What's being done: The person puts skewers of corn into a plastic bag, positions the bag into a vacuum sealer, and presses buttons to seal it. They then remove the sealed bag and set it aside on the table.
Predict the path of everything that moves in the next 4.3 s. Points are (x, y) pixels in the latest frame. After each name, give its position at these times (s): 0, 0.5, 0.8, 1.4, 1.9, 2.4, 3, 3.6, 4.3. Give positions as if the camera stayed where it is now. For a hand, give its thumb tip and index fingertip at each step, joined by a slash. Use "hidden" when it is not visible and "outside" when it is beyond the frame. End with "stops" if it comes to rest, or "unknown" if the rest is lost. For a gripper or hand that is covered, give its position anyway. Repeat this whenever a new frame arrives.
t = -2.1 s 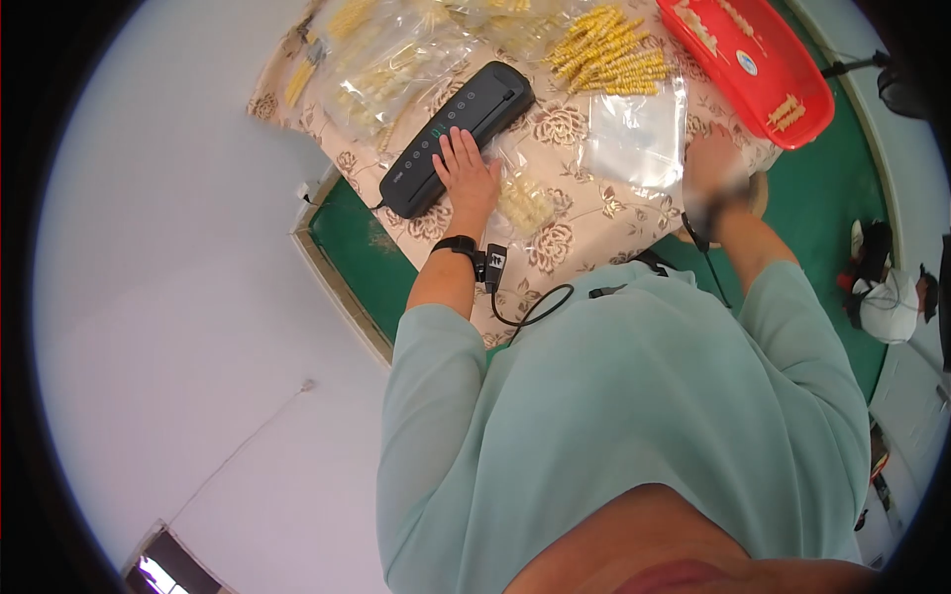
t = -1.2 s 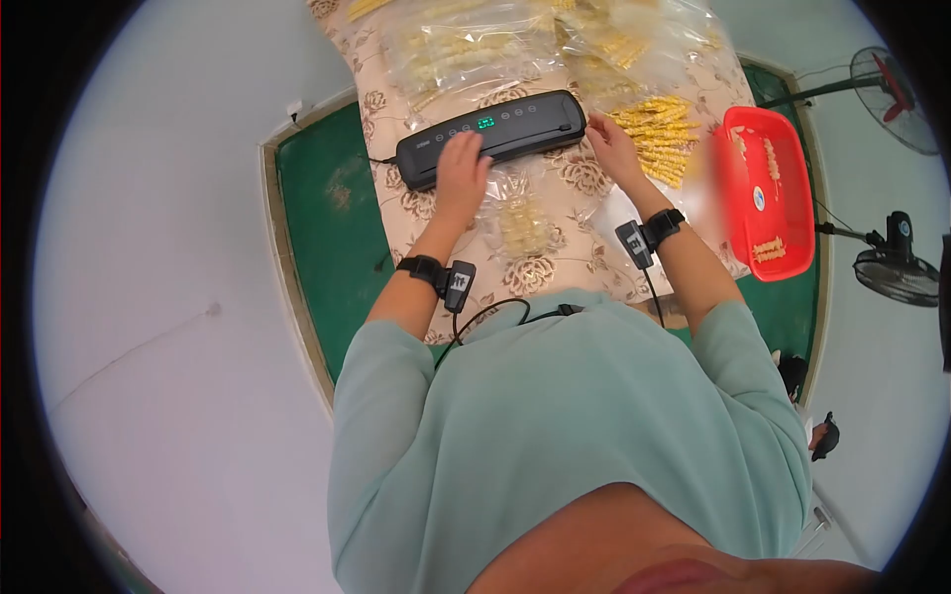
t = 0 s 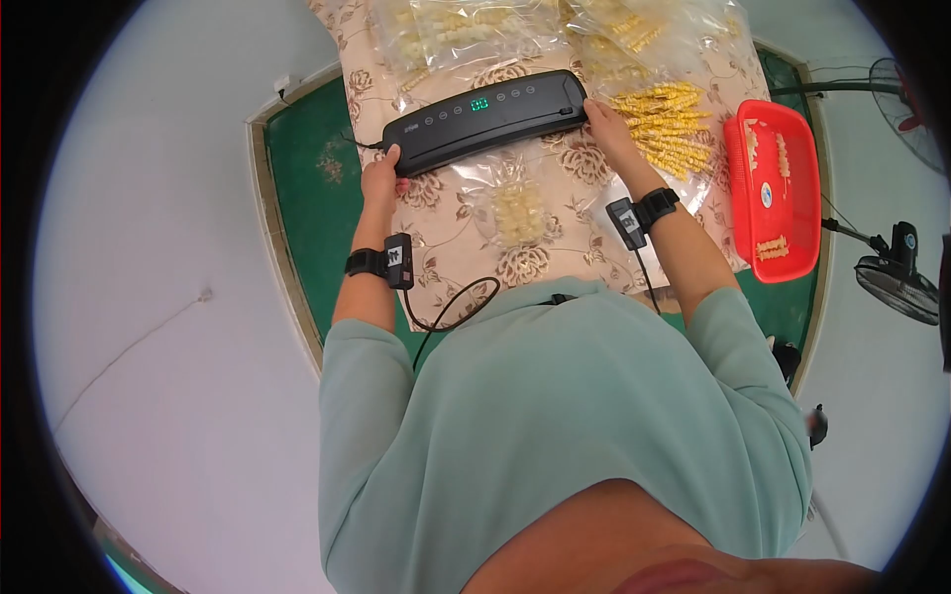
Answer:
clear bag filled with skewers: (513, 200) (513, 200) (513, 200) (513, 200) (509, 204) (517, 173) outside outside outside
left hand: (398, 144)/(398, 165) (396, 151)/(392, 170) (395, 150)/(387, 166) (372, 117)/(381, 136) (421, 162)/(429, 170) (494, 184)/(497, 182) (464, 186)/(469, 199) stops
right hand: (587, 102)/(584, 105) (580, 110)/(580, 107) (577, 108)/(585, 106) (550, 150)/(565, 134) (534, 167)/(534, 170) (554, 173)/(549, 169) outside outside (638, 257)/(649, 233)

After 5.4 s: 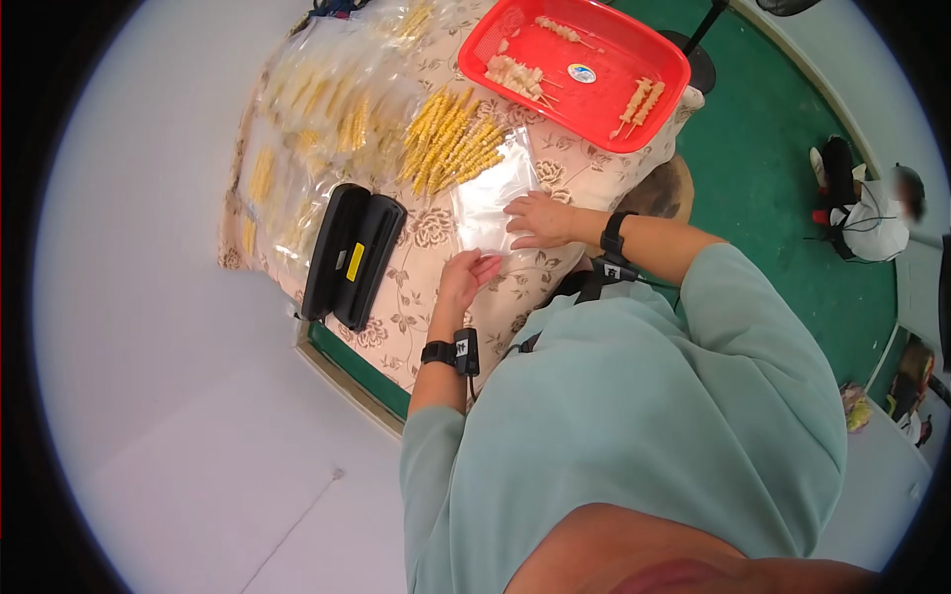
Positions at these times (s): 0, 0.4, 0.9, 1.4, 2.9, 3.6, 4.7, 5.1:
empty clear plastic bag: (495, 200) (502, 232) (387, 299) (440, 280) (424, 297) (414, 307) (421, 294) (422, 293)
yellow corn skewer: hidden hidden hidden hidden (454, 244) (428, 283) (484, 268) (468, 273)
left hand: (477, 250)/(482, 255) (462, 276)/(467, 278) (396, 378)/(390, 360) (479, 317)/(477, 312) (457, 311)/(468, 318) (461, 312)/(477, 325) (458, 284)/(456, 284) (470, 285)/(467, 285)
right hand: (518, 244)/(514, 232) (507, 226)/(503, 207) (511, 227)/(505, 210) (499, 234)/(494, 224) (480, 266)/(484, 265) (465, 303)/(470, 298) (523, 260)/(530, 258) (498, 262)/(504, 262)

